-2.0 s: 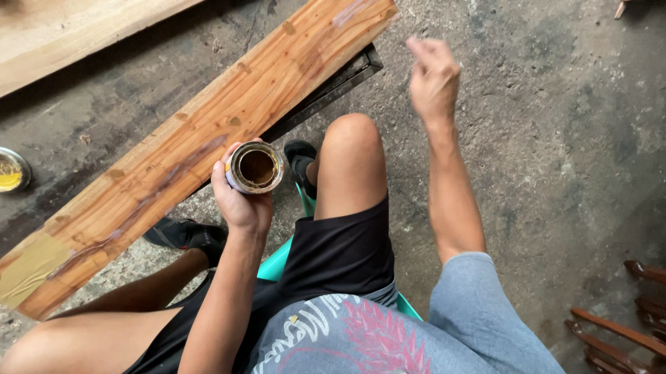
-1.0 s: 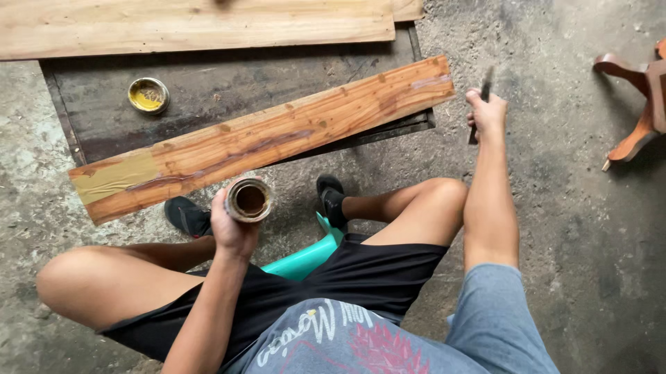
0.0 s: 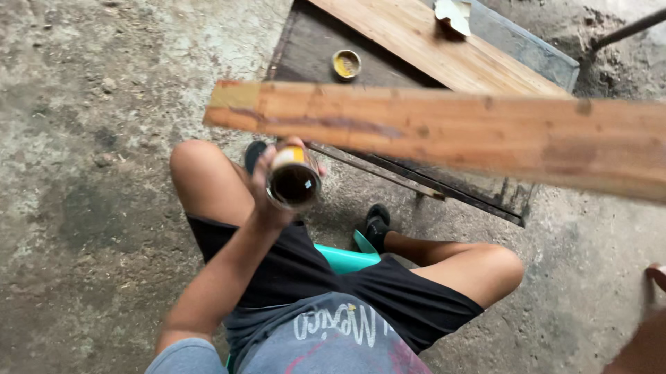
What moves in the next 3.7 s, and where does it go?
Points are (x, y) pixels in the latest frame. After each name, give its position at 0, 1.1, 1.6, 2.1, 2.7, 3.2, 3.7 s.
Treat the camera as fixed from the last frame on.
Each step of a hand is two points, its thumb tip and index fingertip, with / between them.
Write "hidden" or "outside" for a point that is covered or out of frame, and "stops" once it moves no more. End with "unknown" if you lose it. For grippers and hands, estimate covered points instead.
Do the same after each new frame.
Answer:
open tin can of wood filler: (292, 180) (192, 63) (153, 60) (117, 70) (158, 55) (189, 57) (280, 113)
small dark-handled knife: hidden (393, 14) (404, 6) (407, 17) (438, 50) (424, 52) (395, 124)
reddish plank with a yellowish patch: (385, 125) (264, 16) (272, 14) stops
left hand: (268, 147)/(300, 144) (171, 68)/(196, 53) (139, 72)/(162, 50) (111, 87)/(132, 60) (140, 67)/(166, 44) (166, 66)/(192, 46) (257, 89)/(288, 91)
right hand: (606, 109)/(600, 121) outside (386, 24)/(392, 19) (392, 31)/(401, 24) (429, 75)/(442, 43) (413, 88)/(430, 37) (358, 144)/(380, 81)

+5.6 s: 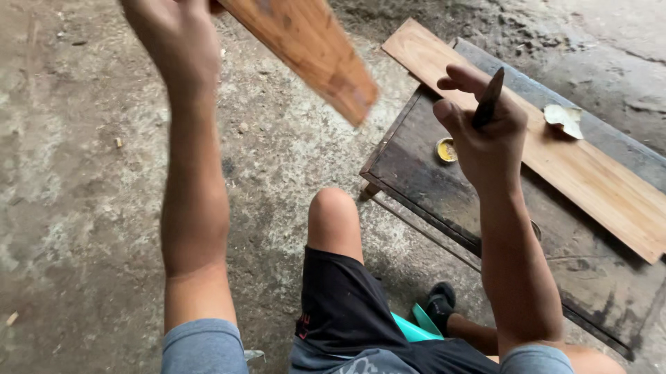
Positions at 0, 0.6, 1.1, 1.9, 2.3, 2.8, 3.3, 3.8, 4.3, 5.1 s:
open tin can of wood filler: (536, 231) (536, 231) (536, 231) (536, 231) (520, 247) (513, 315) (512, 240) (541, 247) (536, 253) (530, 250)
small dark-handled knife: (488, 99) (574, 200) (560, 166) hidden hidden (561, 253) (493, 225) (584, 345) (575, 328) (557, 320)
reddish plank with a yellowish patch: hidden (415, 88) (415, 98) (444, 114) stops
pale wooden plank: (536, 145) (536, 145) (536, 145) outside outside (484, 214) (433, 193) (419, 187) stops
right hand: (442, 105)/(453, 77) (538, 192)/(550, 172) (537, 196)/(576, 149) outside outside (532, 298)/(562, 239) (473, 258)/(507, 214) (581, 358)/(592, 350) (575, 338)/(584, 333) (562, 336)/(569, 328)

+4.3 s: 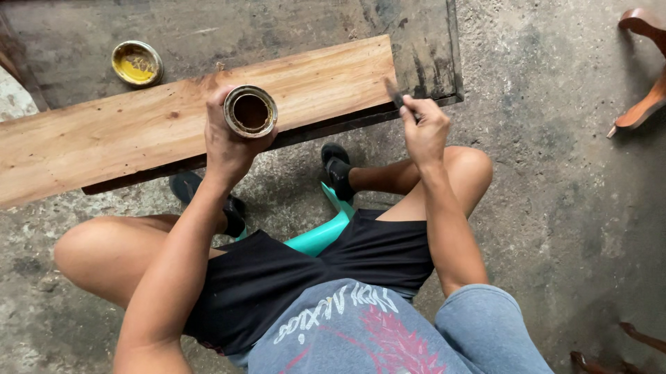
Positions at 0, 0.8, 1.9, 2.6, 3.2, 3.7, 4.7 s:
open tin can of wood filler: (250, 111) (252, 108) (245, 123) (236, 120) (239, 104) (253, 106) (276, 129)
small dark-handled knife: (398, 99) (381, 107) (463, 128) (422, 118) (460, 144) (495, 168) (296, 137)
left hand: (276, 127)/(235, 88) (279, 125)/(236, 88) (274, 133)/(231, 105) (268, 134)/(223, 99) (274, 124)/(223, 90) (281, 116)/(241, 82) (296, 149)/(256, 101)
right hand: (404, 108)/(406, 97) (393, 117)/(393, 104) (462, 139)/(466, 131) (419, 117)/(419, 109) (424, 95)/(420, 93) (484, 155)/(480, 168) (318, 143)/(311, 128)

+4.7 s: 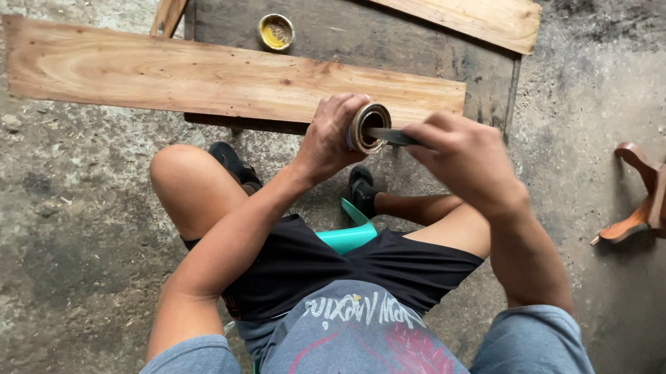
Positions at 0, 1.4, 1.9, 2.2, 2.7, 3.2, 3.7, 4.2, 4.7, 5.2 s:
open tin can of wood filler: (365, 127) (349, 107) (347, 107) (346, 107) (348, 106) (347, 106) (375, 139) (365, 134) (341, 109) (344, 105)
small dark-handled knife: (396, 136) (453, 147) (464, 159) (455, 145) (452, 145) (453, 139) (411, 151) (449, 153) (458, 117) (460, 111)
left hand: (369, 151)/(367, 97) (359, 125)/(346, 83) (356, 126)/(343, 83) (357, 126)/(343, 83) (359, 124)/(347, 83) (356, 125)/(343, 85) (381, 155)/(380, 112) (376, 150)/(369, 107) (355, 126)/(339, 86) (358, 122)/(341, 85)
right hand: (415, 147)/(414, 133) (456, 163)/(457, 146) (460, 160)/(460, 144) (454, 163)/(456, 147) (454, 162)/(457, 146) (457, 156)/(457, 142) (428, 166)/(425, 149) (449, 162)/(453, 146) (464, 129)/(465, 117) (467, 123)/(466, 115)

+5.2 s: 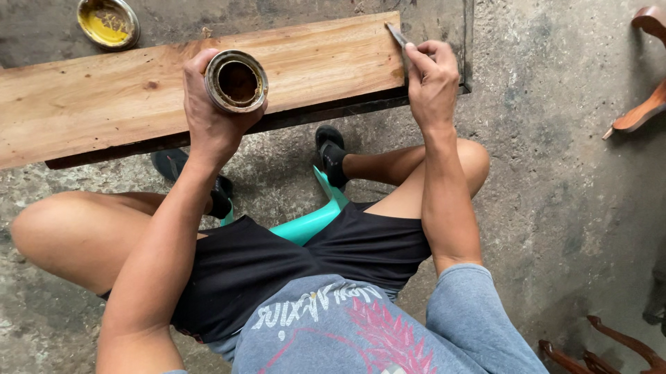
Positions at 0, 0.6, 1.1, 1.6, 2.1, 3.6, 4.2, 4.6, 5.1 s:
open tin can of wood filler: (236, 82) (234, 83) (238, 79) (239, 77) (242, 76) (243, 78) (274, 95) stops
small dark-handled knife: (401, 42) (396, 42) (394, 48) (398, 38) (394, 32) (393, 67) (375, 67) (372, 73) (378, 46)
left hand: (265, 96)/(218, 59) (264, 97)/(218, 60) (265, 94)/(220, 55) (269, 94)/(224, 54) (269, 94)/(225, 52) (269, 96)/(226, 54) (300, 114)/(259, 68) stops
right hand: (412, 56)/(409, 45) (407, 58)/(403, 45) (403, 56)/(398, 44) (407, 52)/(402, 38) (402, 53)/(399, 41) (396, 89)/(392, 76) (386, 86)/(380, 67) (386, 86)/(380, 72) (384, 71)/(380, 58)

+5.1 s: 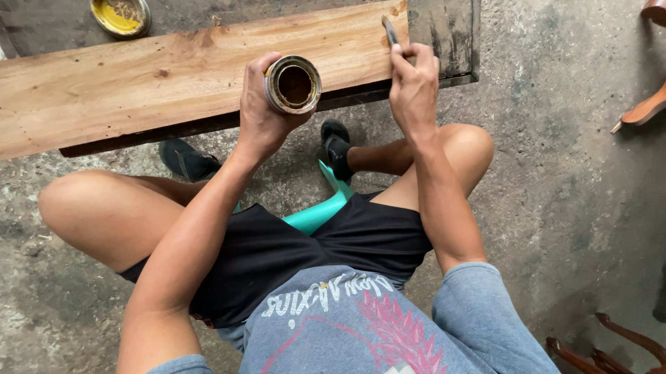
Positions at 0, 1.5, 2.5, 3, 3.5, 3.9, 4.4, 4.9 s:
open tin can of wood filler: (292, 85) (189, 43) (223, 63) (219, 56) (228, 62) (239, 70) (245, 78) (243, 76)
small dark-handled knife: (392, 37) (338, 103) (361, 84) (338, 101) (351, 124) (337, 119) (372, 107) (366, 104)
left hand: (313, 105)/(279, 55) (236, 65)/(174, 24) (259, 89)/(206, 35) (257, 79)/(205, 38) (266, 88)/(213, 42) (271, 91)/(224, 53) stops
right hand: (398, 63)/(394, 51) (321, 119)/(331, 89) (354, 100)/(357, 64) (334, 127)/(336, 103) (358, 146)/(354, 126) (345, 135)/(344, 116) (379, 126)/(378, 105) (374, 125)/(370, 106)

